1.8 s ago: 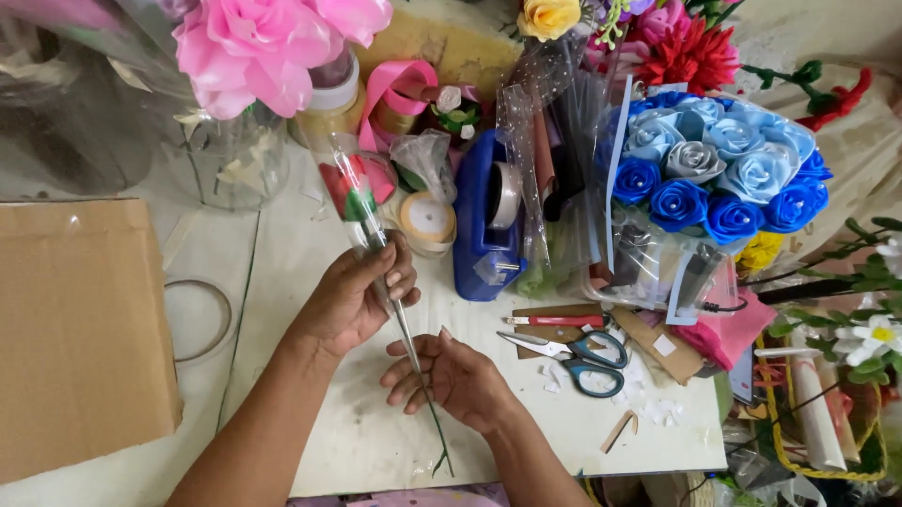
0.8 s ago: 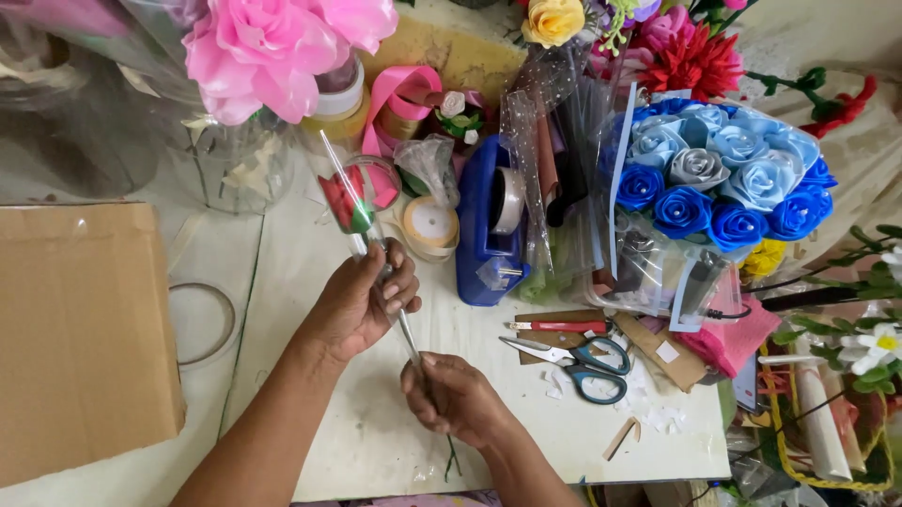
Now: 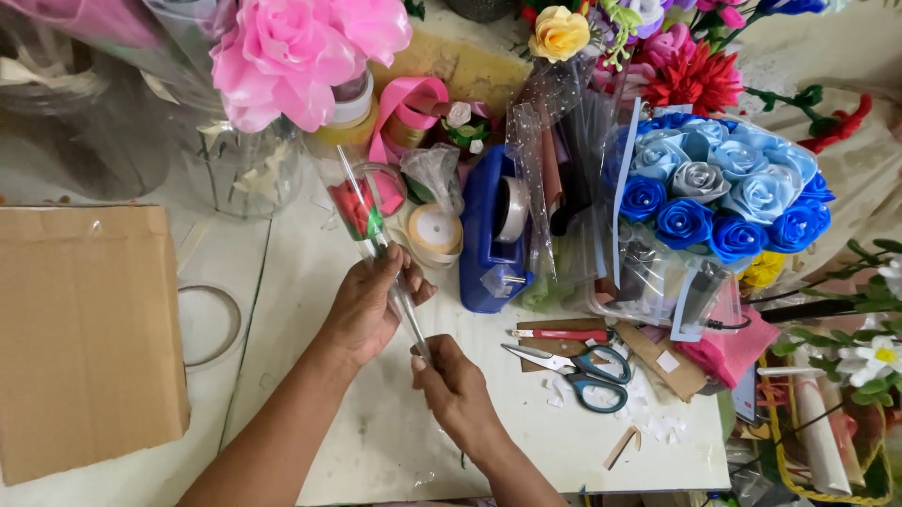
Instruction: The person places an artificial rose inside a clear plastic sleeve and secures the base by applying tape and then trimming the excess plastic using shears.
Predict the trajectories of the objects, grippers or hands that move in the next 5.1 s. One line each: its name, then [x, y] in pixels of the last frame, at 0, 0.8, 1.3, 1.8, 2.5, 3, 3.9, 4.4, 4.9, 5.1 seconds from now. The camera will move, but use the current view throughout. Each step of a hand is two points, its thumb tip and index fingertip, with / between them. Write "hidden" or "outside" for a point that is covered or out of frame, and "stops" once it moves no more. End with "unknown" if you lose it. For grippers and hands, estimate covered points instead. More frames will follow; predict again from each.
red artificial rose in clear plastic sleeve: [386, 265] [391, 280] [398, 284] [398, 284] [395, 280] [399, 280] [412, 294] [437, 306] stops
piece of clear tape: [496, 282] [496, 282] [496, 282] [501, 285] [488, 332] hidden hidden hidden hidden hidden
left hand: [398, 245]/[402, 268] [402, 262]/[402, 279] [417, 259]/[424, 279] [419, 262]/[427, 281] [419, 258]/[404, 284] [419, 260]/[432, 272] [431, 271]/[443, 285] [454, 282]/[469, 291] stops
right hand: [417, 359]/[416, 364] [427, 366]/[421, 386] [505, 292]/[475, 292] [508, 300]/[495, 309] [499, 328]/[481, 342] [515, 304]/[525, 320] [515, 267]/[526, 275] [522, 258]/[516, 270] [520, 290]/[516, 306] [508, 292]/[510, 306]

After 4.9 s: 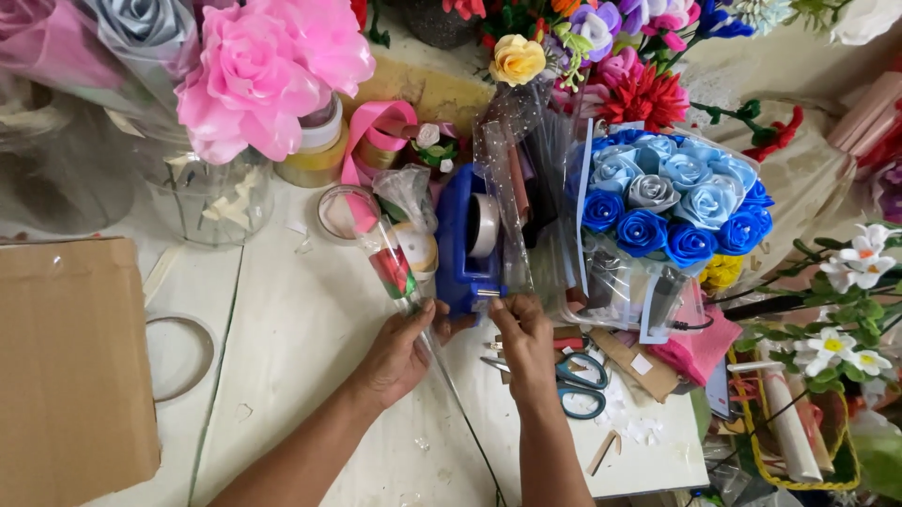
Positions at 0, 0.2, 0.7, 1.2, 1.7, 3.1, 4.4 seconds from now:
red artificial rose in clear plastic sleeve: [414, 321] [411, 319] [407, 314] [400, 311] [399, 310] [387, 334] [364, 311]
strip of clear tape: [486, 292] [486, 300] [484, 299] [484, 301] hidden hidden [469, 309]
left hand: [433, 297]/[450, 306] [430, 291]/[448, 300] [426, 289]/[442, 299] [417, 288]/[433, 298] [411, 287]/[429, 298] [443, 383]/[435, 365] [411, 325]/[415, 313]
right hand: [497, 302]/[494, 318] [485, 304]/[488, 318] [484, 302]/[488, 320] [485, 303]/[488, 317] [486, 320]/[493, 331] [493, 357]/[509, 374] [484, 316]/[486, 339]

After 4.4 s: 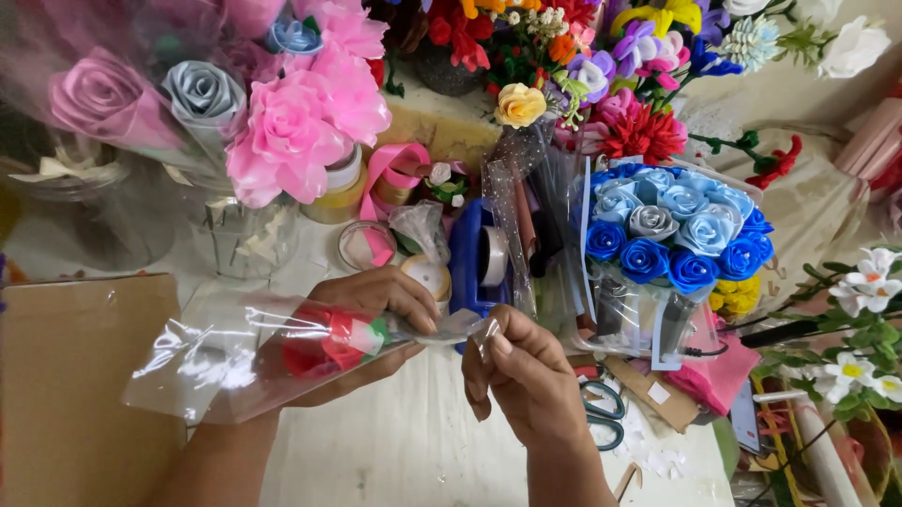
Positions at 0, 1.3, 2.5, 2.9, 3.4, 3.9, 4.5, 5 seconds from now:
red artificial rose in clear plastic sleeve: [383, 334] [385, 339] [378, 314] [370, 306] [364, 368] [372, 373] [362, 363] [378, 372]
strip of clear tape: [479, 332] [458, 336] [444, 336] [442, 344] [456, 362] [466, 374] [453, 338] [470, 354]
left hand: [425, 346]/[429, 335] [427, 350]/[429, 335] [422, 329]/[424, 315] [416, 320]/[425, 303] [403, 400]/[439, 367] [397, 415]/[449, 382] [390, 398]/[439, 347] [409, 416]/[460, 363]
right hand: [494, 338]/[496, 361] [456, 355]/[465, 386] [445, 355]/[450, 388] [448, 370]/[450, 394] [473, 376]/[493, 403] [480, 373]/[496, 385] [578, 398]/[553, 376] [523, 390]/[505, 374]

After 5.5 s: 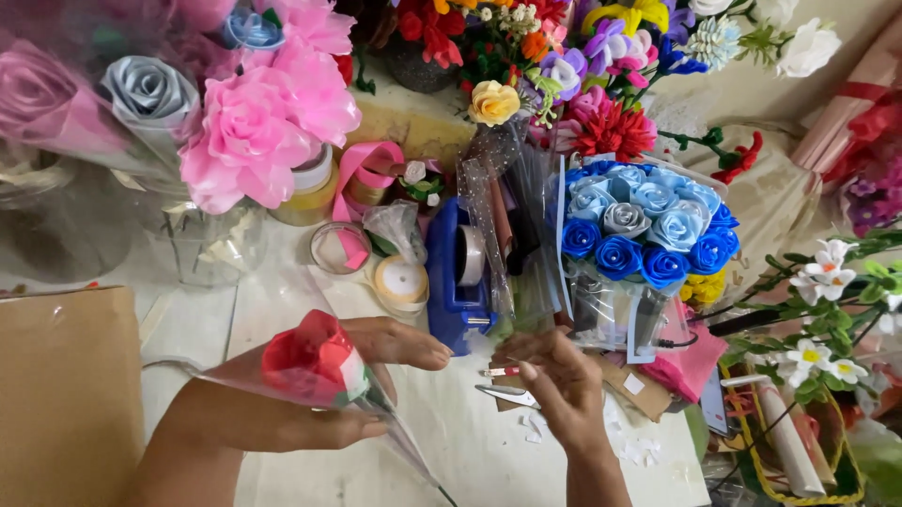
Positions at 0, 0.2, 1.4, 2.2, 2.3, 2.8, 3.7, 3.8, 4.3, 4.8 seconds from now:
red artificial rose in clear plastic sleeve: [352, 384] [353, 380] [365, 323] [354, 338] [355, 334] [320, 376] [325, 450] [328, 451] [353, 440] [323, 442]
strip of clear tape: [482, 345] [481, 340] hidden hidden hidden [452, 406] [409, 378] [409, 381] [409, 390] [409, 398]
left hand: [388, 423]/[441, 364] [385, 421]/[438, 362] [395, 355]/[409, 319] [370, 377]/[374, 352] [374, 373]/[376, 354] [380, 421]/[379, 387] [385, 471]/[385, 435] [388, 472]/[384, 441] [398, 466]/[389, 441] [378, 473]/[383, 439]
right hand: [520, 364]/[511, 359] [494, 362]/[493, 354] [452, 388]/[456, 366] [479, 370]/[477, 348] [483, 367]/[484, 337] [466, 405]/[457, 424] [410, 382]/[418, 418] [408, 377]/[426, 422] [408, 378]/[425, 420] [412, 398]/[432, 426]

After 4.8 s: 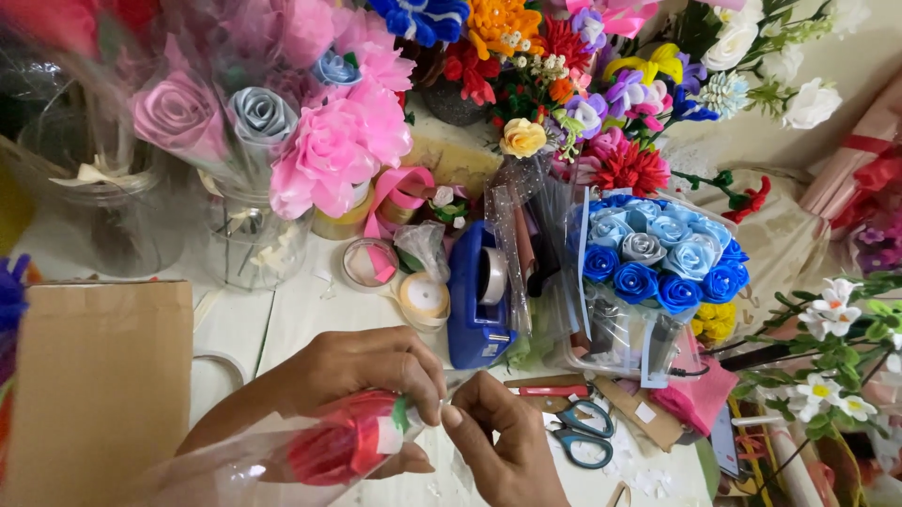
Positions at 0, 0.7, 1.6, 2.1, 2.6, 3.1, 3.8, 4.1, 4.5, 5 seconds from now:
red artificial rose in clear plastic sleeve: [383, 425] [372, 384] [417, 324] [384, 277] [362, 296] [359, 297] [359, 293] [364, 297] [361, 297] [375, 294]
left hand: [431, 455]/[435, 427] [399, 440]/[416, 396] [451, 362]/[451, 344] [406, 301]/[414, 251] [419, 317]/[428, 272] [423, 327]/[431, 289] [422, 327]/[430, 294] [424, 329]/[436, 292] [422, 329]/[430, 305] [429, 319]/[440, 287]
right hand: [444, 404]/[460, 433] [444, 411]/[442, 395] [458, 367]/[454, 362] [465, 377]/[452, 382] [515, 354]/[490, 355] [526, 380]/[521, 364] [530, 402]/[522, 392] [524, 376]/[516, 365] [514, 367]/[509, 367] [524, 375]/[522, 372]

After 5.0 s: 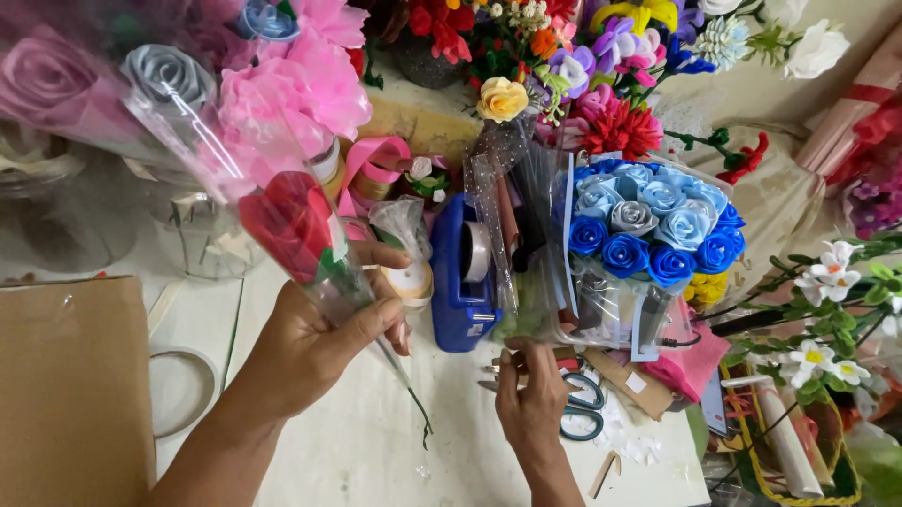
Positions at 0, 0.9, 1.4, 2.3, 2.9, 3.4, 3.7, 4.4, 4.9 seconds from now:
red artificial rose in clear plastic sleeve: [335, 282] [414, 279] [448, 268] [431, 280] [419, 276] [423, 282] [438, 266] [434, 271] [433, 273]
left hand: [397, 307]/[409, 269] [443, 315]/[451, 284] [462, 336]/[475, 332] [453, 374]/[462, 380] [424, 366]/[421, 373] [437, 351]/[437, 360] [460, 341]/[454, 349] stops
right hand: [510, 352]/[508, 349] [423, 399]/[421, 423] [444, 386]/[436, 404] [447, 407]/[452, 422] [484, 355]/[474, 354] [487, 304]/[489, 306] [483, 302]/[482, 305] [491, 329]/[486, 341] [481, 331]/[483, 345]

